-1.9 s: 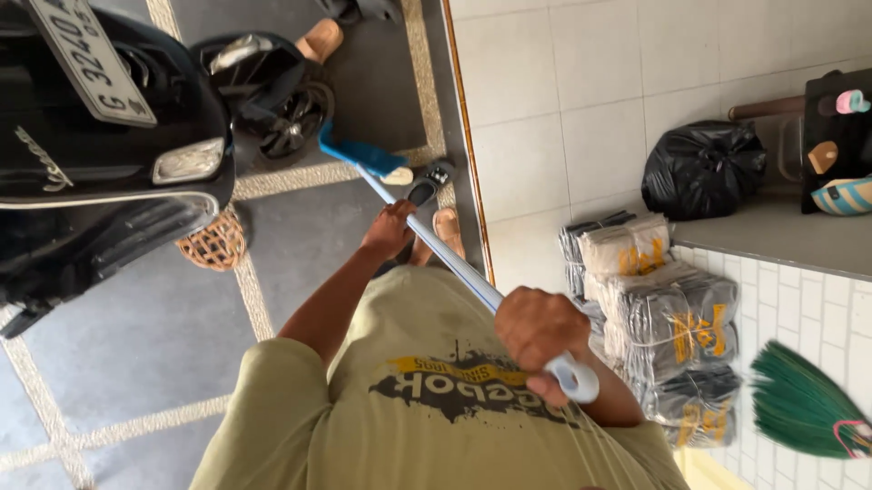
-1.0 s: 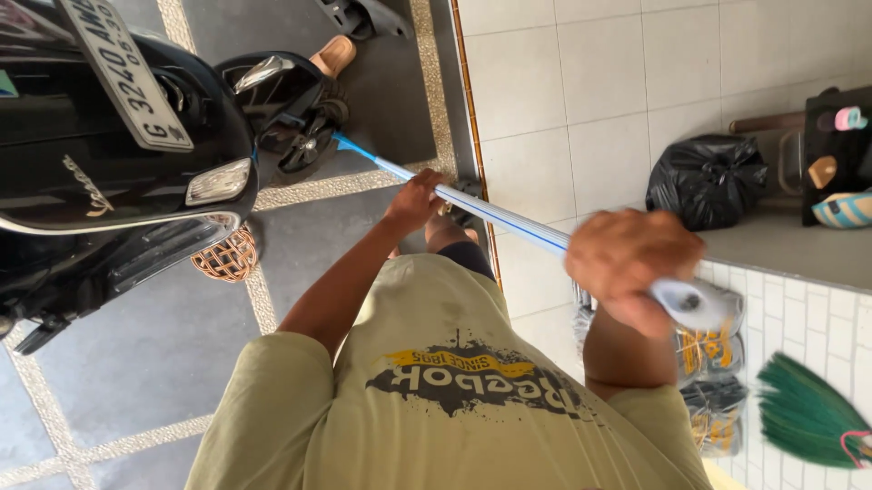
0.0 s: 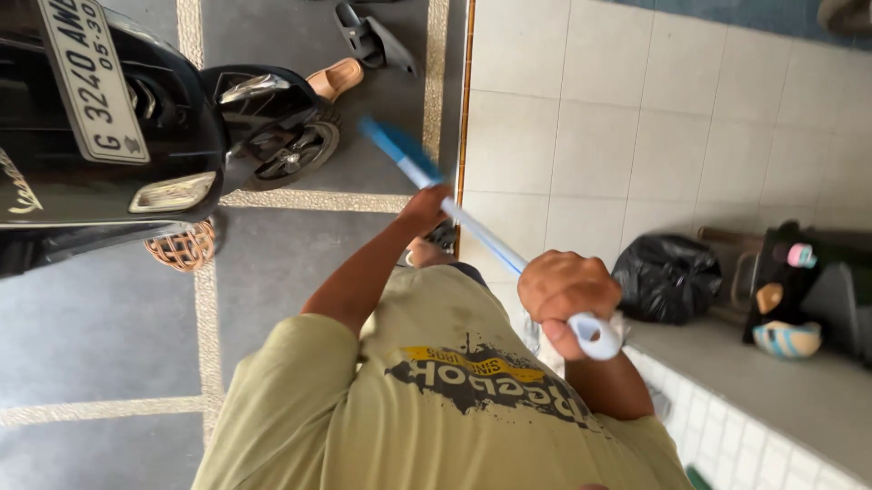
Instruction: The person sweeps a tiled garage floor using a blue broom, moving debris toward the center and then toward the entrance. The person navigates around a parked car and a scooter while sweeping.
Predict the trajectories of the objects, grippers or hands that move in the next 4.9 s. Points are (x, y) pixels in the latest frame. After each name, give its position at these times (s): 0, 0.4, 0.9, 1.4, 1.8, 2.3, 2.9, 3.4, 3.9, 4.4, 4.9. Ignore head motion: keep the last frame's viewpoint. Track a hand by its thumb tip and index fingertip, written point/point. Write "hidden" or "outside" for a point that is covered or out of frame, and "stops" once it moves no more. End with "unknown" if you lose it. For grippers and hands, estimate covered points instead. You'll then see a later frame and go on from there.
blue broom with long pale handle: (450, 208) (481, 212) (529, 154) (486, 175) (457, 154) (452, 106) (430, 143) (441, 158) (403, 245) (441, 231) (346, 329)
left hand: (447, 214)/(450, 198) (467, 230)/(466, 212) (497, 173)/(503, 159) (462, 192)/(464, 178) (442, 185)/(444, 172) (443, 156)/(448, 142) (423, 179)/(426, 164) (439, 183)/(441, 170) (414, 249)/(415, 236) (459, 232)/(462, 213) (378, 301)/(379, 288)
right hand: (542, 321)/(551, 330) (784, 307)/(734, 297) (677, 267)/(682, 277) (600, 275)/(610, 285) (567, 207)/(561, 212) (619, 224)/(605, 232) (570, 261)/(560, 272) (595, 338)/(588, 337) (541, 421)/(549, 413) (486, 405)/(488, 388) outside

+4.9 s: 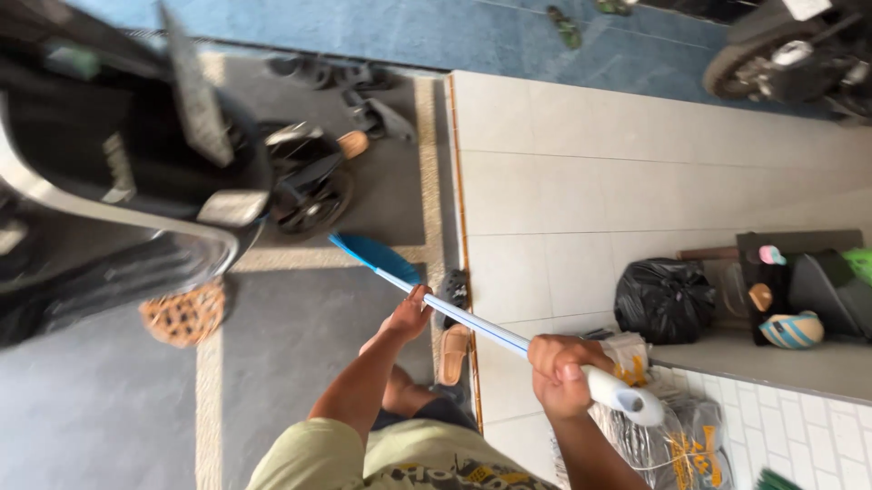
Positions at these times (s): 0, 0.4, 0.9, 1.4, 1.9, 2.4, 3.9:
blue broom with long pale handle: (431, 299) (335, 397) (251, 475) (414, 385) (323, 428) outside outside
left hand: (434, 303)/(432, 292) (355, 377)/(349, 367) (263, 438)/(257, 424) (419, 349)/(418, 339) (358, 377)/(357, 373) (161, 488)/(158, 483) outside
right hand: (569, 367)/(565, 379) (475, 434)/(479, 445) (415, 471)/(419, 475) outside/(694, 487) outside/(374, 483) outside outside

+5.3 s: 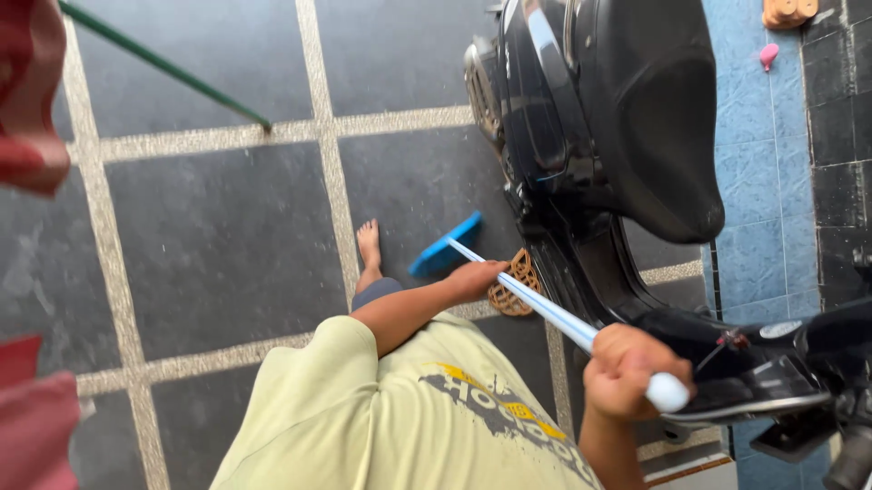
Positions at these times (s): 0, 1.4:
blue broom with long pale handle: (504, 279) (337, 134)
left hand: (495, 280)/(507, 267) (347, 158)/(350, 165)
right hand: (643, 352)/(639, 366) outside

